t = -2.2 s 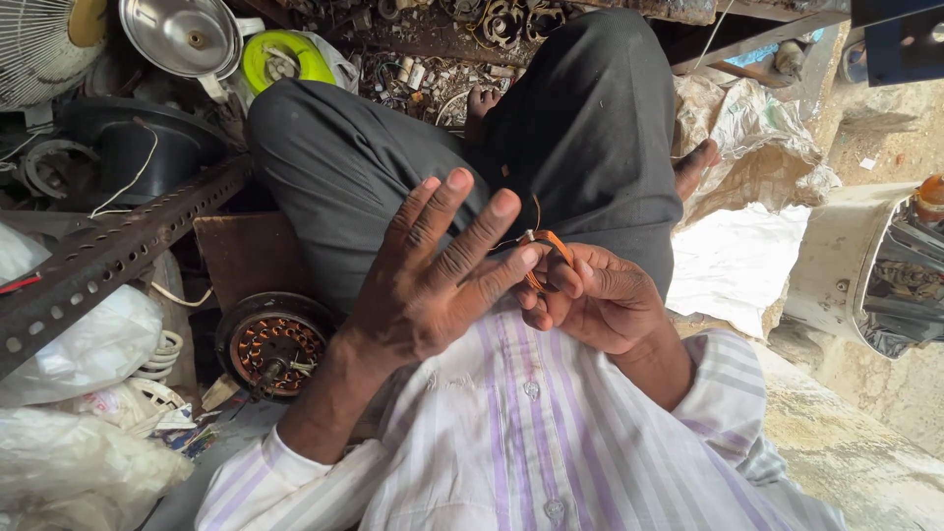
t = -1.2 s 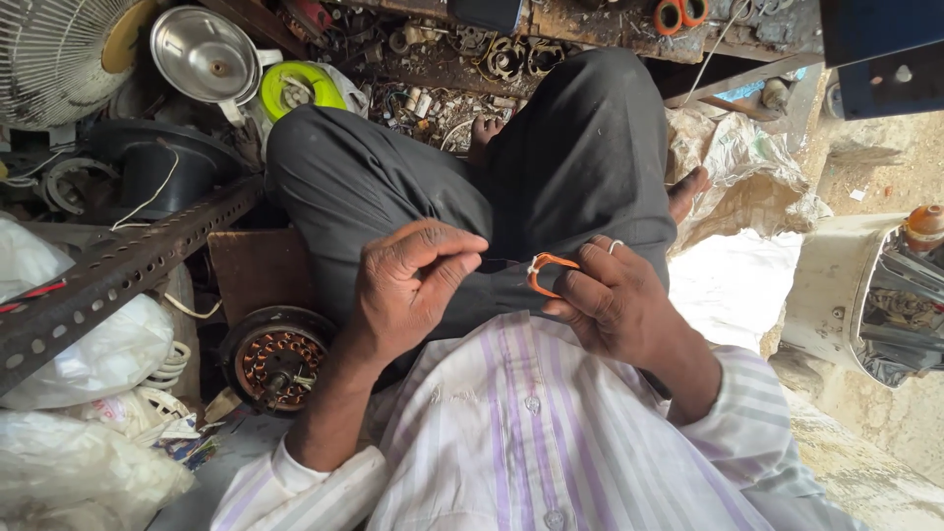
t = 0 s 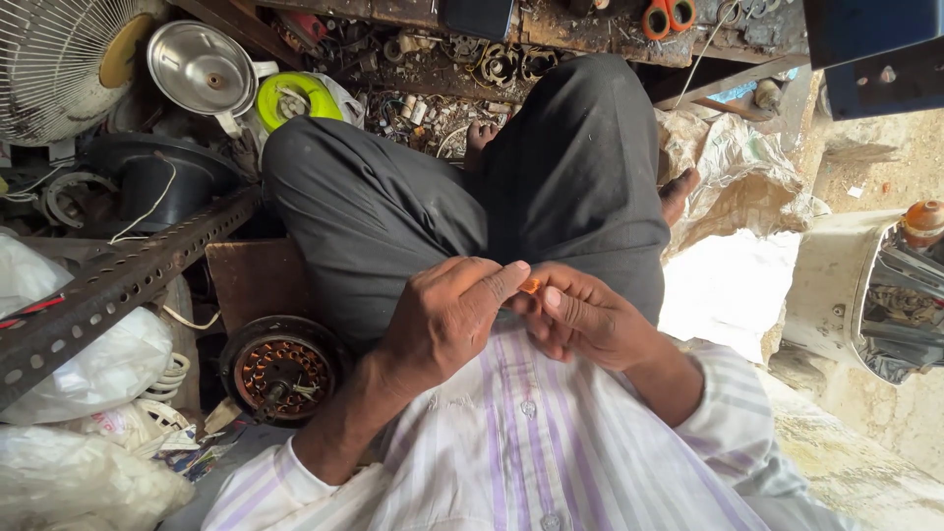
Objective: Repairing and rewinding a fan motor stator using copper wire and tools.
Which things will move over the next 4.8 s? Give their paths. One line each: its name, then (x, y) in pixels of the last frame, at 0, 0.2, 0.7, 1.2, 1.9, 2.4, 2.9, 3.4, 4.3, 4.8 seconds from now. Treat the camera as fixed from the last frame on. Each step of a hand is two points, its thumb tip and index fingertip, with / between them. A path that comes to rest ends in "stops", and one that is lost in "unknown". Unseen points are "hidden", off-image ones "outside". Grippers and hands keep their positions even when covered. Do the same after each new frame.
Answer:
small copper wire coil: (529, 285) (521, 282) (522, 261) (531, 254) (519, 278) (525, 268) (503, 297) (518, 281) (521, 284) (508, 279)
left hand: (505, 285)/(517, 260) (501, 282)/(511, 255) (456, 248)/(448, 209) (477, 319)/(468, 320) (493, 264)/(484, 264) (481, 288)/(463, 258) (493, 240)/(486, 218) (427, 241)/(416, 219) (518, 283)/(505, 278) (522, 289)/(511, 242)
right hand: (551, 291)/(527, 304) (525, 301)/(517, 270) (557, 263)/(545, 251) (570, 250)/(555, 243) (562, 265)/(539, 252) (570, 259)/(550, 248) (542, 281)/(526, 274) (558, 268)/(538, 258) (545, 274)/(524, 261) (542, 265)/(526, 268)

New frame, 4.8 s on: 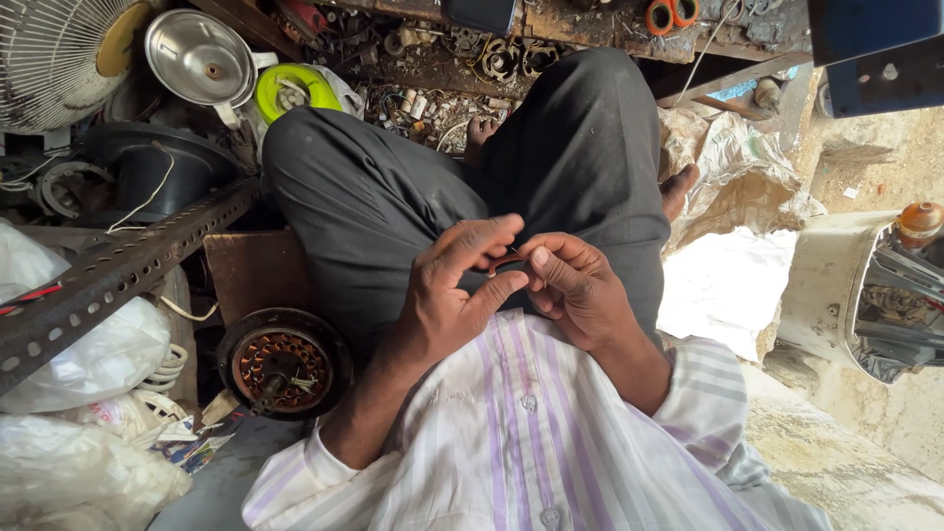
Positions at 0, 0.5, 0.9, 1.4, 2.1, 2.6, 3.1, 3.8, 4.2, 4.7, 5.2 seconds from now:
small copper wire coil: (510, 265) (516, 278) (517, 263) (514, 257) (523, 271) (516, 283) (512, 275) (503, 275) (500, 283) (508, 278) (507, 258)
left hand: (525, 274)/(515, 227) (517, 259)/(511, 250) (501, 246)/(498, 240) (492, 233)/(490, 225) (511, 274)/(517, 246) (505, 266)/(498, 242) (496, 261)/(490, 241) (486, 255)/(474, 214) (493, 245)/(487, 208) (502, 254)/(500, 252) (491, 245)/(492, 238)
right hand: (544, 253)/(528, 256) (549, 253)/(534, 258) (557, 259)/(530, 234) (533, 268)/(500, 282) (552, 254)/(514, 250) (539, 252)/(525, 256) (538, 246)/(522, 256) (532, 248)/(524, 252) (528, 258)/(519, 257) (531, 263)/(517, 250) (517, 274)/(492, 264)

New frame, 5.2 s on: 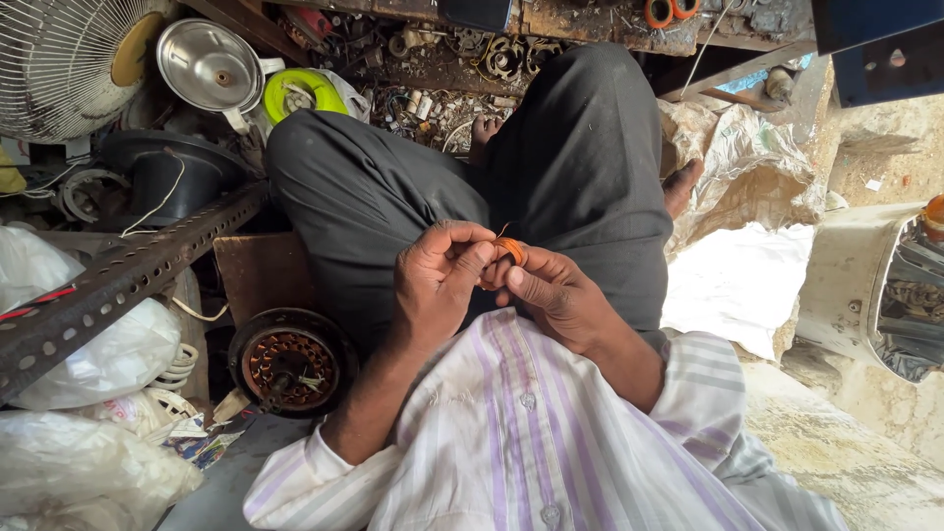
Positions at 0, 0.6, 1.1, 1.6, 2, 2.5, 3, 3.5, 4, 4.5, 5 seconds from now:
small copper wire coil: (504, 258) (497, 277) (491, 272) (495, 282) (501, 276) (497, 275) (511, 280) (500, 277) (509, 279) (483, 279) (356, 260)
left hand: (487, 246)/(489, 238) (481, 269)/(480, 255) (473, 263)/(467, 244) (477, 276)/(472, 252) (477, 275)/(477, 241) (461, 240)/(459, 222) (521, 252)/(528, 208) (487, 271)/(488, 257) (497, 277)/(497, 264) (468, 270)/(465, 257) (343, 251)/(342, 238)
right hand: (515, 274)/(490, 264) (529, 253)/(503, 302) (561, 244)/(510, 298) (531, 303)/(508, 311) (533, 294)/(520, 311) (529, 292)/(518, 307) (522, 297)/(507, 309) (521, 303)/(499, 287) (513, 290)/(503, 267) (507, 293)/(502, 258) (501, 271)/(501, 251)

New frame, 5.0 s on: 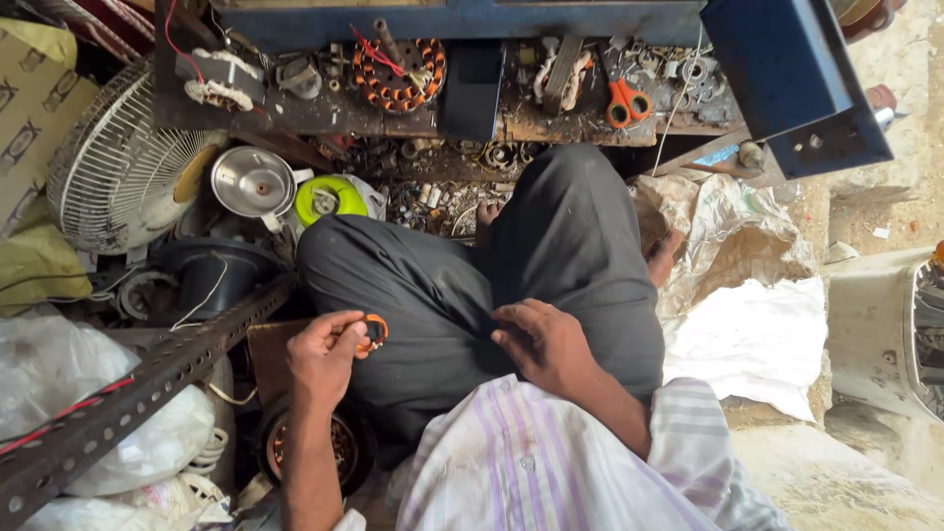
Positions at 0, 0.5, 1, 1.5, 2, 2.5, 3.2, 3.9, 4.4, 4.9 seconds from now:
small copper wire coil: (372, 332) outside hidden hidden hidden hidden hidden hidden hidden hidden
square stator with white-wrapped windings: (562, 74) (562, 74) (562, 74) (568, 74) (589, 205) (615, 253) (614, 230) (612, 247) (608, 243) (613, 238)
left hand: (360, 325)/(359, 313) outside outside (553, 98)/(592, 17) (594, 214)/(635, 145) (576, 214)/(573, 181) (585, 210)/(579, 198) (578, 217)/(579, 204) (583, 211)/(585, 192) (582, 201)/(586, 195)
right hand: (496, 335)/(496, 317) (500, 327)/(500, 311) (511, 309)/(509, 294) (529, 301)/(523, 288) (594, 236)/(593, 194) (630, 224)/(591, 209) (645, 212)/(603, 189) (611, 246)/(596, 209) (604, 243)/(603, 212) (608, 230)/(605, 205)

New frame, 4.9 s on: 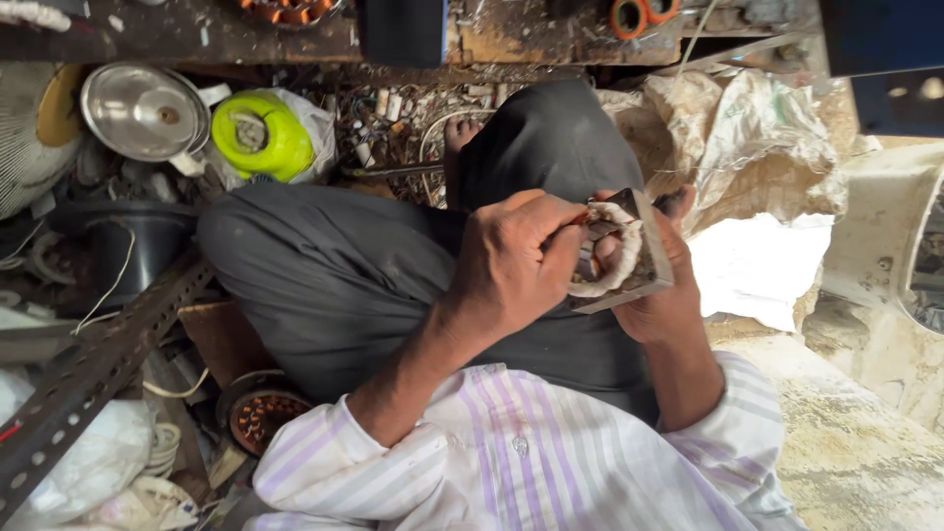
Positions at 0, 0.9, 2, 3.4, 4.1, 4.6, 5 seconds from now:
square stator with white-wrapped windings: (614, 252) (647, 243) (676, 366) (580, 390) (602, 358) (574, 346) (573, 343)
left hand: (573, 221)/(580, 212) (397, 156)/(393, 132) (502, 273)/(487, 231) (467, 416)/(453, 356) (473, 441)/(479, 374) (556, 480)/(553, 474) (607, 441)/(596, 440)
right hand: (608, 240)/(606, 200) (675, 212)/(628, 193) (714, 350)/(644, 290) (570, 377)/(540, 325) (588, 353)/(557, 305) (569, 325)/(538, 286) (574, 333)/(533, 292)

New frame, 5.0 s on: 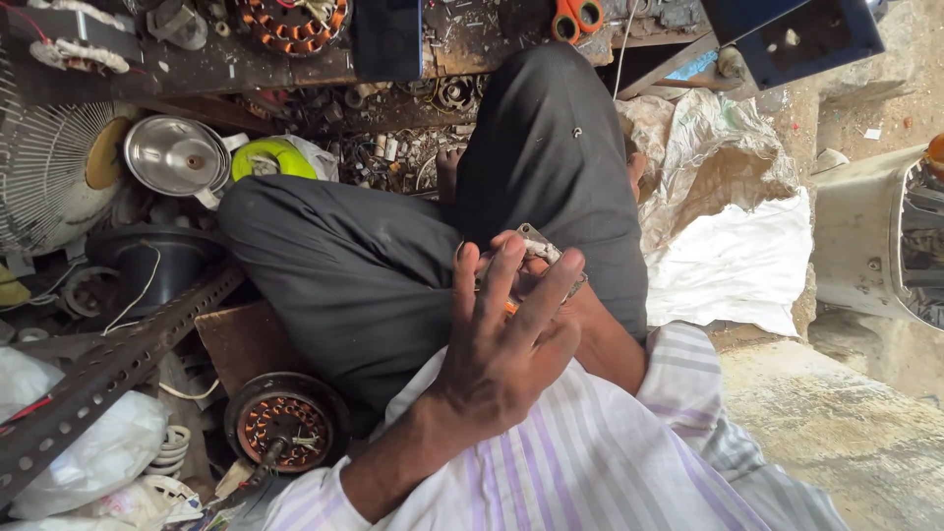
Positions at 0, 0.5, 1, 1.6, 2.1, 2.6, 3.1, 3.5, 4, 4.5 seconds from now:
square stator with white-wrapped windings: (534, 271) (521, 270) (523, 280) (512, 292) (515, 295) (510, 291) (505, 289) (501, 292) (498, 281) (470, 289)
left hand: (560, 325)/(552, 329) (551, 334)/(574, 313) (531, 384)/(516, 379) (510, 317)/(518, 278) (422, 272)/(391, 227) (486, 284)/(480, 270) (469, 274)/(467, 267) (460, 280)/(456, 276) (464, 260)/(465, 239) (436, 279)/(441, 259)
right hand: (535, 266)/(500, 243) (524, 273)/(493, 239) (521, 278)/(493, 247) (505, 301)/(478, 266) (533, 319)/(487, 261) (508, 289)/(485, 256) (499, 278)/(487, 261) (490, 282)/(476, 271) (489, 274)/(474, 258) (473, 283)/(465, 260)

